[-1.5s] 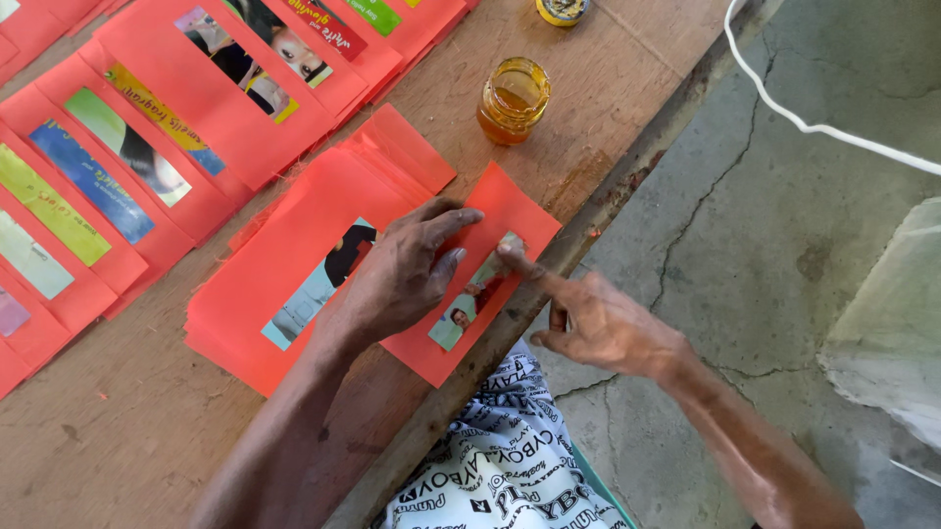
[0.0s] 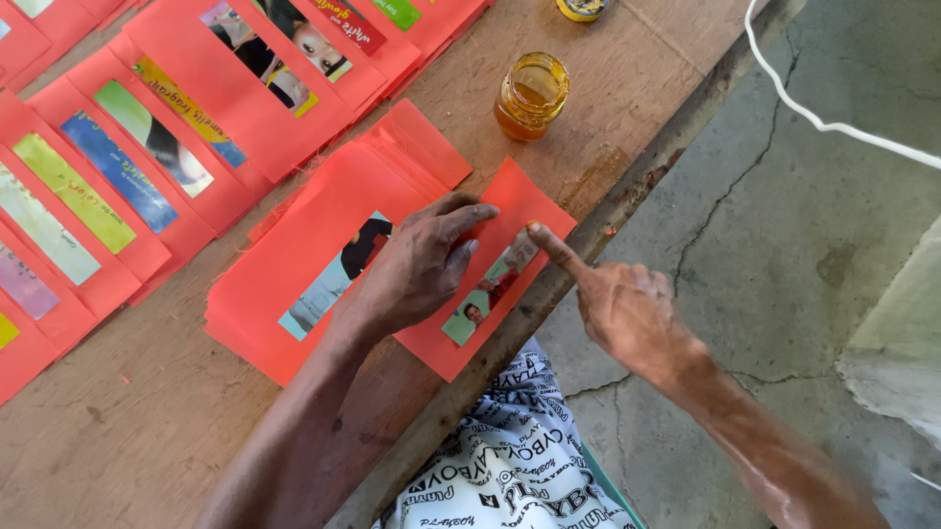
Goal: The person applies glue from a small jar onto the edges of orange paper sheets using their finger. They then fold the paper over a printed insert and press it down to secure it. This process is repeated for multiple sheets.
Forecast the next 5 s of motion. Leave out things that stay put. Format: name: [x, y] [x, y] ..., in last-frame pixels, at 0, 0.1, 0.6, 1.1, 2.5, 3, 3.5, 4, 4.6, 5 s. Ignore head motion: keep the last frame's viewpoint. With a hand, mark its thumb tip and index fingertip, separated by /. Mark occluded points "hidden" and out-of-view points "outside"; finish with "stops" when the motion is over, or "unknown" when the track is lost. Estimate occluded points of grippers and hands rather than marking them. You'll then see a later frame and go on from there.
orange sheet with green and red portrait strip: [482, 273] [483, 273] [470, 233] [208, 74] [179, 69] stops
orange sheet with black and grey-blue picture strip: [322, 260] [322, 260] [322, 260] [322, 260] [322, 260] [322, 260] [325, 221] [327, 223] [77, 344] [265, 338]
left hand: [468, 248]/[494, 214] [469, 250]/[494, 214] [438, 264]/[483, 211] [244, 158]/[107, 26] [199, 96]/[91, 10] [241, 115]/[203, 66] [300, 141]/[306, 113] [296, 206]/[304, 195] outside [196, 245]/[144, 170]
right hand: [585, 284]/[540, 224] [575, 309]/[520, 251] [576, 221]/[673, 17] outside outside outside [373, 55]/outside [393, 116]/[368, 66] [379, 204]/[346, 92] [405, 161]/[389, 59]

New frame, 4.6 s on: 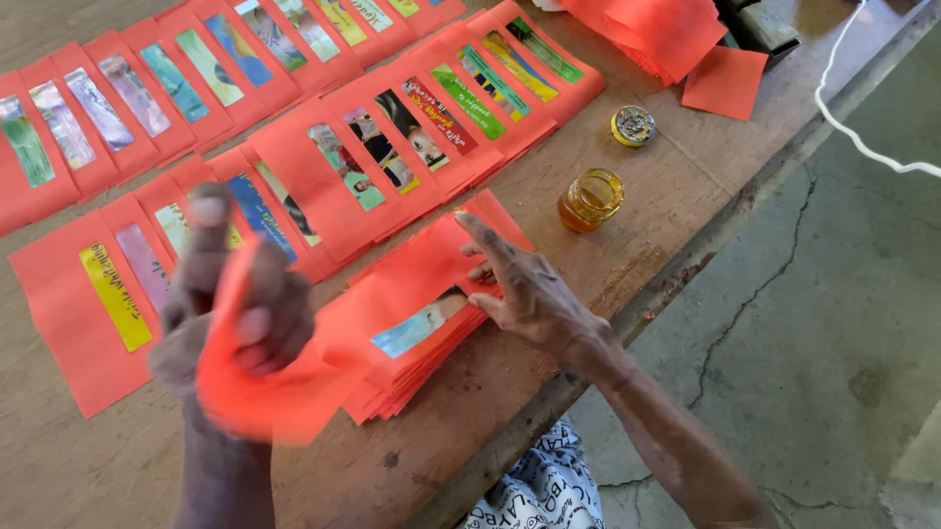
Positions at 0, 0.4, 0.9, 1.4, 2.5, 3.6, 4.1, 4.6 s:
orange sheet with black and grey-blue picture strip: [265, 385] [389, 398] [519, 358] [546, 375] [532, 347] stops
left hand: [225, 326]/[209, 230] [386, 324]/[363, 271] [542, 347]/[559, 296] [556, 374]/[579, 311] [529, 348]/[574, 275] [531, 338]/[564, 283] stops
right hand: [471, 297]/[463, 213] [502, 267]/[502, 196] [612, 259]/[602, 202] [605, 249]/[596, 211] [604, 394]/[605, 306] [558, 479]/[527, 402] [591, 414]/[592, 310] [596, 433]/[547, 343]

